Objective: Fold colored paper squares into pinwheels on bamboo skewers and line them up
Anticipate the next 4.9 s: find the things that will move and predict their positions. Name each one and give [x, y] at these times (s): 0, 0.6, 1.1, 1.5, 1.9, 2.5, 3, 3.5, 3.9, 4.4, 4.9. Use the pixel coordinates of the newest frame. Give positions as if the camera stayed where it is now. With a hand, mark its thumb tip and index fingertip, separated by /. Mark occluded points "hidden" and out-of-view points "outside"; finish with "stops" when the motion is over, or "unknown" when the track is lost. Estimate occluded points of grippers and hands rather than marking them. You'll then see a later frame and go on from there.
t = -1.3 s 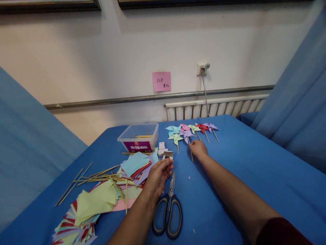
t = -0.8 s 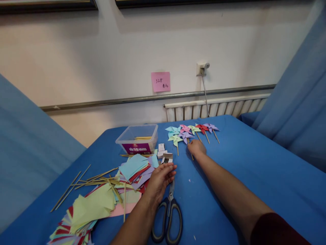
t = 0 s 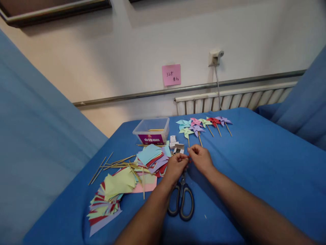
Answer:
light blue pinwheel paper: [149, 153] [149, 153] [154, 150] [152, 152] [169, 134] [191, 147] [190, 146] [190, 145] [187, 145] [185, 147] [181, 145]
left hand: [190, 159]/[188, 160] [162, 166]/[162, 168] [156, 156]/[152, 156] [144, 150]/[146, 149] [166, 136]/[163, 136] [181, 149]/[187, 148] [185, 144]/[187, 147] [183, 144]/[185, 146] [186, 146]/[184, 146] [185, 146]/[183, 144] [180, 144]/[180, 140]
right hand: [189, 148]/[189, 153] [187, 153]/[188, 158] [186, 155]/[186, 160] [185, 157]/[185, 160] [187, 150]/[188, 156] [194, 143]/[190, 144] [191, 146]/[194, 149] [192, 145]/[194, 149] [191, 147]/[191, 151] [190, 148]/[191, 151] [186, 158]/[184, 155]

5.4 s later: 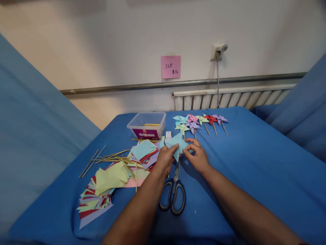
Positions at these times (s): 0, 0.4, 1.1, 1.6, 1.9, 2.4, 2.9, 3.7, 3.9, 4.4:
light blue pinwheel paper: [177, 144] [178, 144] [178, 144] [178, 143] [177, 143] [184, 152] [187, 143] [177, 141] [178, 142] [181, 143]
left hand: [181, 144]/[180, 143] [183, 147]/[181, 145] [184, 148]/[181, 145] [184, 147]/[182, 145] [183, 148]/[181, 145] [184, 156]/[184, 154] [185, 147]/[184, 147] [176, 145]/[175, 142] [178, 146]/[176, 145] [183, 148]/[181, 149]
right hand: [184, 150]/[185, 153] [186, 149]/[187, 152] [186, 149]/[186, 152] [186, 149]/[186, 152] [185, 148]/[186, 146] [183, 154]/[185, 145] [188, 143]/[191, 141] [183, 154]/[179, 146] [183, 152]/[181, 149] [186, 149]/[187, 152]

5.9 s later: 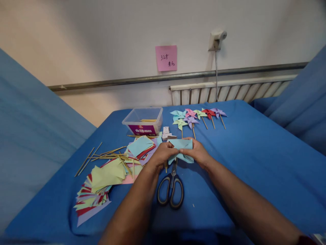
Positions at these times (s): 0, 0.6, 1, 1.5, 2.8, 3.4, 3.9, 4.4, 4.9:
light blue pinwheel paper: [181, 148] [184, 142] [180, 141] [174, 138] [176, 139] [179, 140] [180, 140] [179, 142] [182, 151]
left hand: [180, 152]/[177, 151] [185, 145]/[183, 143] [180, 143]/[179, 144] [172, 141]/[171, 138] [174, 142]/[173, 138] [180, 143]/[179, 141] [181, 144]/[180, 141] [180, 145]/[179, 144] [182, 152]/[179, 151]
right hand: [180, 151]/[182, 142] [184, 141]/[186, 137] [184, 141]/[185, 139] [179, 150]/[176, 145] [181, 150]/[177, 147] [182, 146]/[185, 150] [182, 146]/[185, 149] [189, 138]/[190, 136] [181, 151]/[182, 144]

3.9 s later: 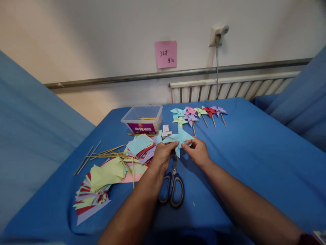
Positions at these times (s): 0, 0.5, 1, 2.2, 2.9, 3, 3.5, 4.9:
light blue pinwheel paper: [180, 139] [179, 140] [182, 150] [173, 137] [179, 139] [179, 139] [179, 141] [161, 130]
left hand: [181, 143]/[179, 140] [180, 144]/[179, 143] [182, 151]/[179, 150] [173, 138]/[172, 137] [181, 143]/[179, 141] [181, 143]/[180, 141] [180, 143]/[179, 144] [161, 134]/[157, 135]
right hand: [182, 144]/[185, 148] [189, 137]/[190, 134] [181, 150]/[182, 143] [184, 144]/[184, 133] [182, 144]/[184, 148] [182, 144]/[183, 147] [182, 143]/[185, 141] [173, 143]/[170, 143]

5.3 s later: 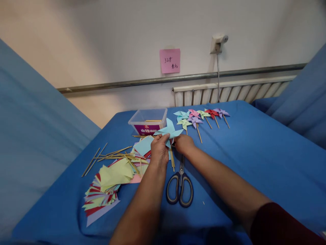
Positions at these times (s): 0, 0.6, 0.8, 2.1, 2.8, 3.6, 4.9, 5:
light blue pinwheel paper: [169, 131] [169, 131] [170, 131] [176, 133] [178, 134] [181, 135] [187, 136] [188, 135]
left hand: [171, 134]/[167, 135] [172, 134]/[168, 135] [172, 134]/[167, 135] [177, 135]/[174, 137] [178, 136]/[174, 137] [181, 137]/[177, 139] [188, 140]/[185, 141] [189, 141]/[186, 141]

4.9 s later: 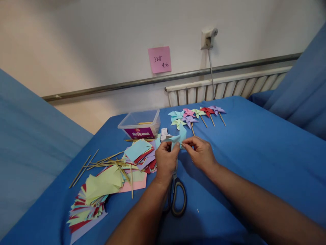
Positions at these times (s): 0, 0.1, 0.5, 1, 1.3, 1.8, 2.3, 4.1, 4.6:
light blue pinwheel paper: [179, 139] [179, 138] [179, 139] [180, 139] [180, 139] [184, 139] [184, 139] [135, 134] [167, 132]
bamboo skewer: [131, 181] [131, 181] [131, 181] [131, 181] [131, 181] [131, 181] [131, 181] hidden [189, 142]
left hand: [180, 144]/[177, 145] [180, 144]/[177, 144] [181, 144]/[178, 145] [181, 145]/[180, 142] [182, 145]/[180, 141] [183, 146]/[181, 143] [185, 145]/[182, 145] [136, 137]/[130, 136] [170, 133]/[166, 131]
right hand: [184, 144]/[182, 145] [184, 144]/[183, 145] [184, 143]/[183, 145] [184, 144]/[183, 145] [183, 143]/[185, 135] [182, 145]/[183, 143] [183, 143]/[183, 141] unknown

